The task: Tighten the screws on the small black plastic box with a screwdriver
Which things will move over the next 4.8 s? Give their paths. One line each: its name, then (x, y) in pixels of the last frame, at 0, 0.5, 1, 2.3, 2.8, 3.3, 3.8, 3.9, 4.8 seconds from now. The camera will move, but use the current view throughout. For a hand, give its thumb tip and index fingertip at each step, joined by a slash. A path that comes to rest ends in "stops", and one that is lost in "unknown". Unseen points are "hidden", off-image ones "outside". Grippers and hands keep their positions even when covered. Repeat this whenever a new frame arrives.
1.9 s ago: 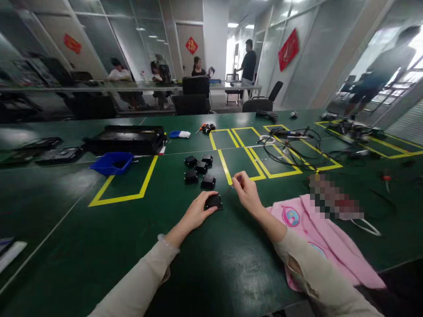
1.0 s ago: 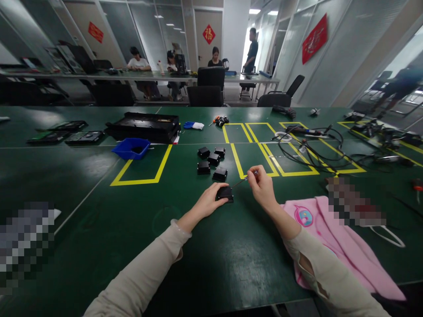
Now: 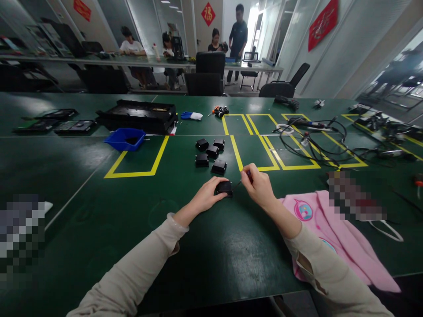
right hand: (242, 173)/(242, 176) (235, 175)/(239, 181) (235, 174)/(236, 176) (235, 168)/(236, 169) (239, 170)/(235, 168) (238, 171)/(237, 171) stops

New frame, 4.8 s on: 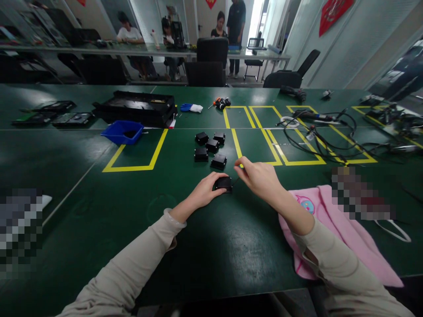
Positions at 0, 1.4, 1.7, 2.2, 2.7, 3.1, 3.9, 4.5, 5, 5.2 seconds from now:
left hand: (226, 190)/(229, 178) (226, 190)/(229, 177) (226, 190)/(229, 177) (227, 189)/(230, 177) (236, 170)/(241, 162) (244, 168)/(249, 164) (242, 168)/(246, 164) (242, 167)/(247, 163) (236, 164)/(241, 158) (227, 175)/(233, 168)
right hand: (235, 168)/(237, 165) (236, 171)/(233, 165) (235, 171)/(233, 166) (235, 168)/(230, 160) (238, 169)/(238, 141) (244, 175)/(244, 143) (351, 181)/(347, 171) (259, 175)/(255, 158) (235, 168)/(236, 168) (238, 168)/(238, 166)

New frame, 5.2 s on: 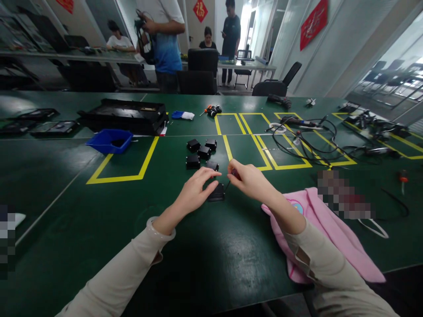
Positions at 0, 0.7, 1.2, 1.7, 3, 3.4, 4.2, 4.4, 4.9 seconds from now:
left hand: (218, 183)/(223, 175) (216, 197)/(217, 186) stops

